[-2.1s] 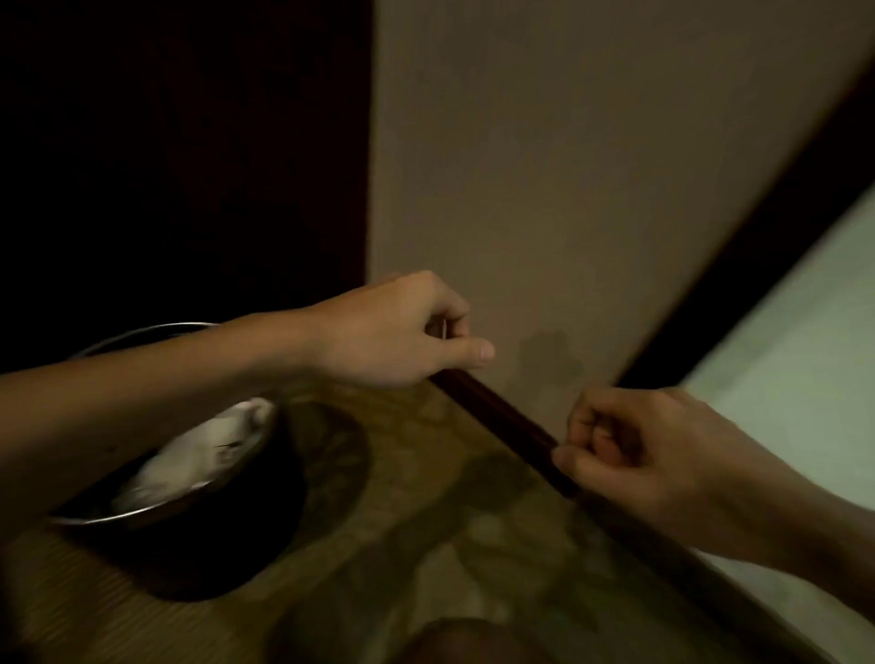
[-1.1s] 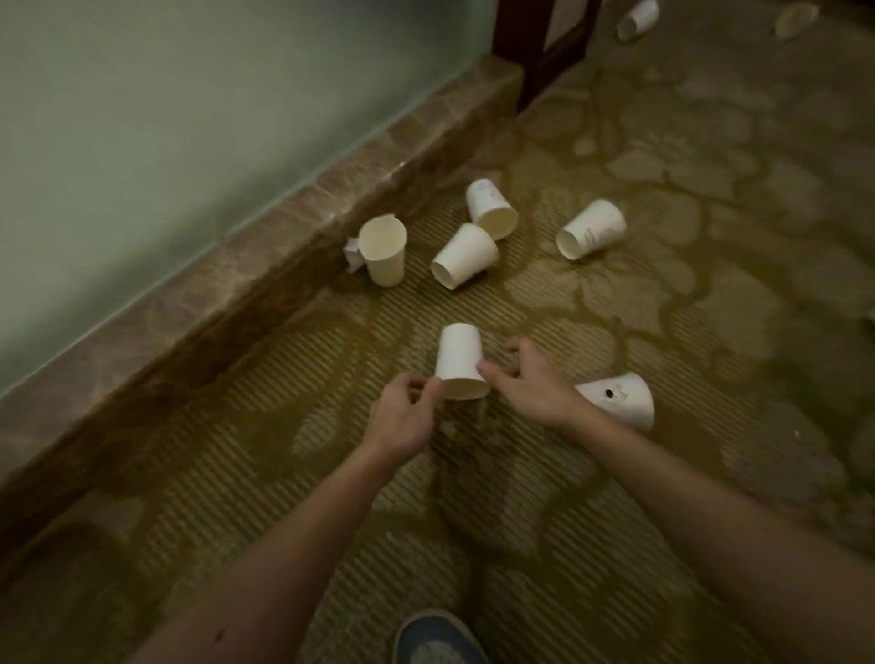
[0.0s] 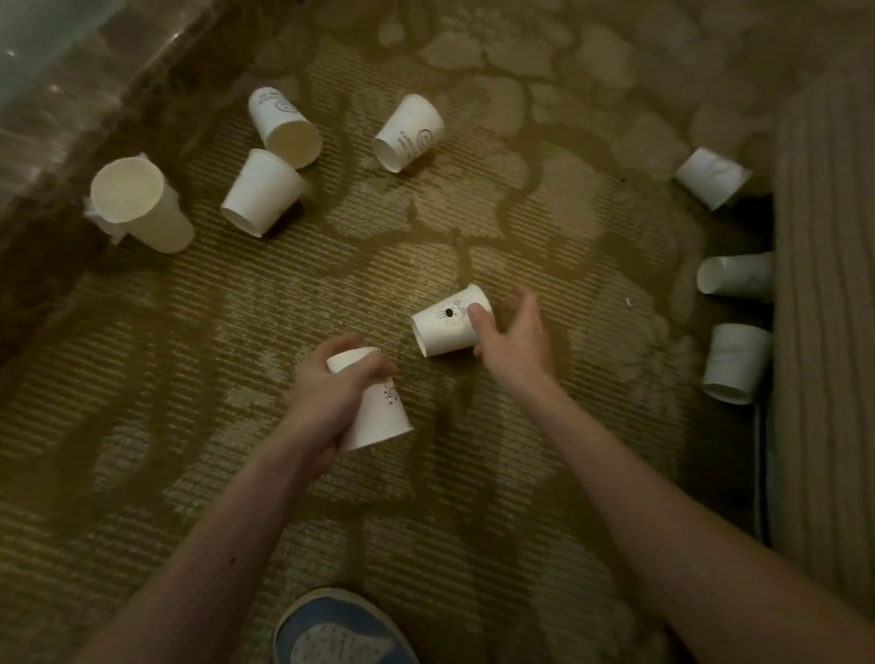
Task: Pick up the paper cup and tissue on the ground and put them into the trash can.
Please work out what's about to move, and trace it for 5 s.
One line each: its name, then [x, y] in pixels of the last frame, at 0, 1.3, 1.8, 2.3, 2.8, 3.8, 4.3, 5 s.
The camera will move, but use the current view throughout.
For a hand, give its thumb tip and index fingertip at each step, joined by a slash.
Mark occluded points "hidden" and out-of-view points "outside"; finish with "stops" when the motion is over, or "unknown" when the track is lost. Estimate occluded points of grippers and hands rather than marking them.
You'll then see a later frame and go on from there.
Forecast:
white paper cup with small print: [372, 400] [456, 423] [403, 395] hidden hidden hidden hidden hidden
paper cup with dog drawing: [451, 322] [505, 343] [418, 298] hidden hidden hidden hidden hidden
paper cup with cartoon face: [736, 363] [734, 344] [484, 276] hidden hidden hidden hidden hidden
left hand: [390, 360]/[367, 336] [495, 360]/[479, 359] [416, 324]/[418, 344] unknown
right hand: [471, 306]/[505, 285] [694, 353]/[718, 382] [495, 314]/[490, 320] outside unknown

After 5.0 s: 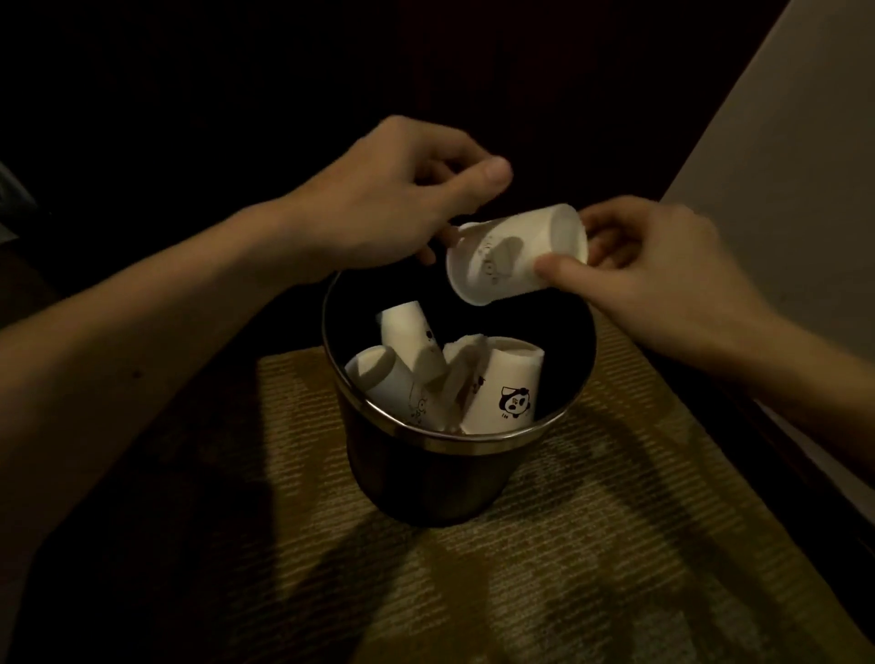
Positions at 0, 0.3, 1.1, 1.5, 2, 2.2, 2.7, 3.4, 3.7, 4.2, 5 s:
paper cup with cartoon face: [517, 253] [488, 292] hidden hidden hidden hidden hidden hidden hidden hidden hidden
left hand: [509, 158]/[518, 169] [505, 234]/[502, 217] outside unknown
right hand: [536, 257]/[555, 222] [479, 256]/[503, 252] outside unknown

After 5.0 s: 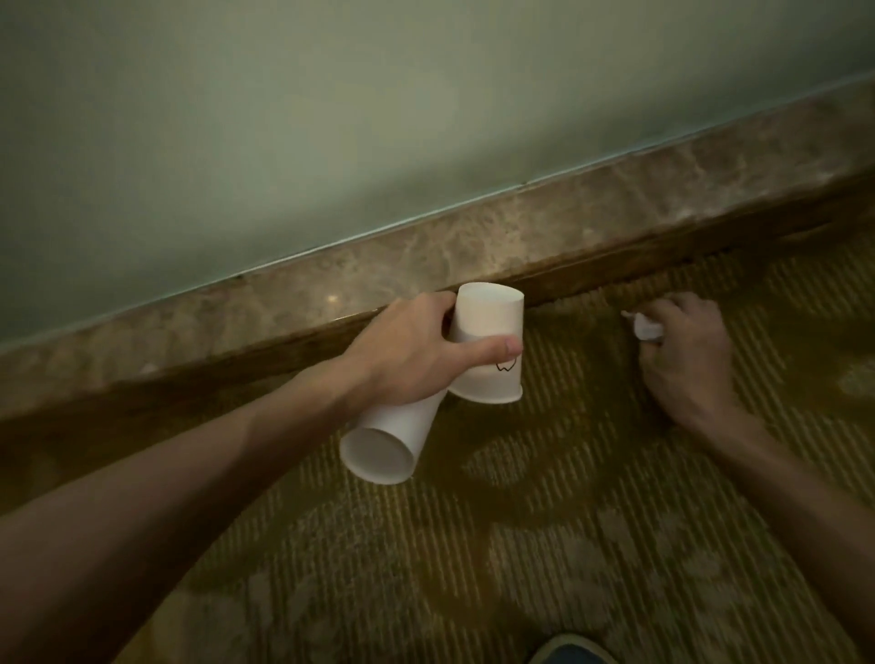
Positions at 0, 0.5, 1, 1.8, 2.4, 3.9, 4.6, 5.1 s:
tall plain white paper cup: [392, 435] outside outside outside hidden hidden hidden hidden
paper cup with outline doodle: [487, 342] [96, 453] outside outside hidden outside hidden hidden
crumpled white tissue: [647, 326] [161, 365] outside outside outside outside hidden hidden
left hand: [520, 342]/[484, 333] [51, 459]/[133, 403] unknown
right hand: [644, 334]/[640, 323] [9, 347]/[114, 363] unknown

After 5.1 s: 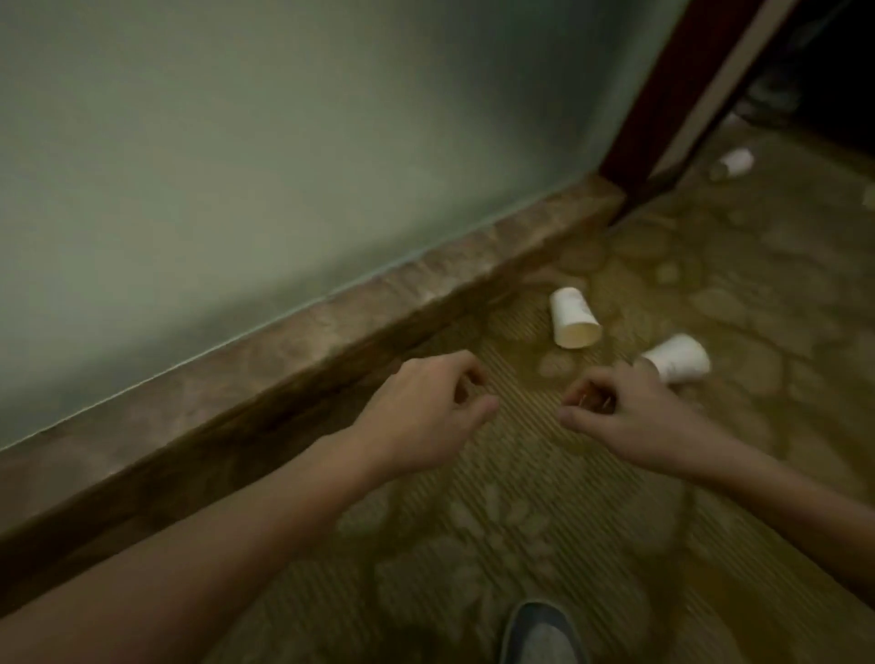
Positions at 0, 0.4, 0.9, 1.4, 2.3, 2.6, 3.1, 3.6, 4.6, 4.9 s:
paper cup with blue smiley: [574, 318] [574, 318] [581, 317] [711, 385] [839, 521] [835, 513] [704, 409] outside hidden hidden
paper cup with blue smiley: [675, 360] [675, 360] [677, 364] [748, 443] [852, 576] [850, 565] [724, 458] [132, 353] hidden hidden
paper cup with outline doodle: hidden hidden outside outside outside outside [776, 460] [172, 148] hidden hidden
left hand: [502, 399]/[491, 384] [601, 359]/[575, 355] [616, 317]/[568, 335] [737, 391]/[716, 411] [866, 539]/[852, 551] [861, 529]/[847, 539] [726, 427]/[721, 436] outside/[102, 293] unknown
right hand: [550, 415]/[562, 412] [661, 356]/[691, 369] [666, 356]/[694, 374] [743, 436]/[760, 451] outside outside [767, 466]/[731, 486] [251, 192]/[181, 248] unknown

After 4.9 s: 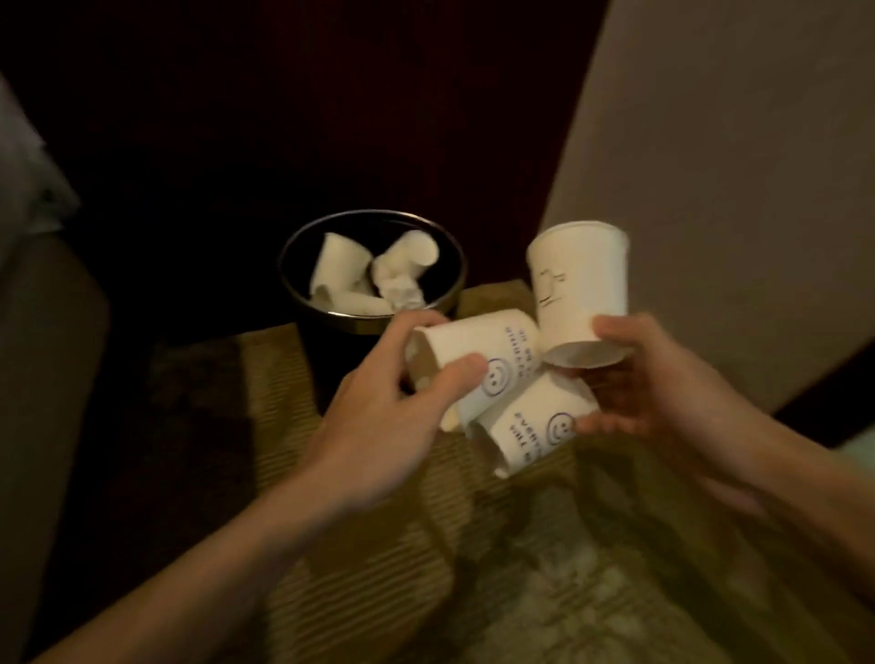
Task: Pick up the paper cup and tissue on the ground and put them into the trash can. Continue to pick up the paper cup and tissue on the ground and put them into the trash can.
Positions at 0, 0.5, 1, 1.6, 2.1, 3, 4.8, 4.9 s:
paper cup with blue smiley: [476, 364] [343, 208] [363, 286] [371, 284] hidden hidden hidden hidden
paper cup with blue smiley: [533, 422] [462, 297] [436, 292] [413, 219] [416, 264] hidden hidden hidden
paper cup with outline doodle: [580, 293] [514, 188] [481, 191] [492, 132] [494, 196] [359, 243] hidden hidden
left hand: [486, 352]/[463, 322] [352, 220]/[320, 151] [362, 283]/[356, 248] [408, 231]/[389, 173] [434, 265]/[423, 223] [354, 216]/[355, 214] unknown
right hand: [589, 322]/[550, 352] [504, 213]/[488, 245] [474, 218]/[459, 248] [487, 129]/[455, 168] [497, 206]/[470, 249] [369, 268]/[385, 235] unknown

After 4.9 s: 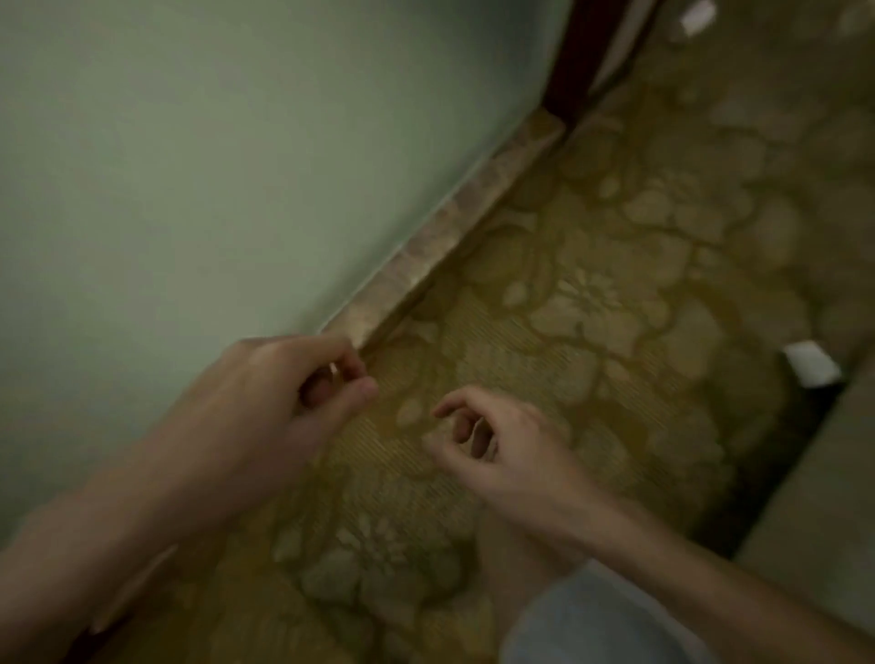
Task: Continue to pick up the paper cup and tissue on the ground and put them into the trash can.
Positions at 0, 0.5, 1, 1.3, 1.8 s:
left hand: [388, 369]/[369, 383] outside outside [829, 318]/[833, 319] [810, 344]/[811, 348]
right hand: [427, 443]/[428, 420] outside outside [828, 343]/[842, 360] [823, 362]/[812, 367]

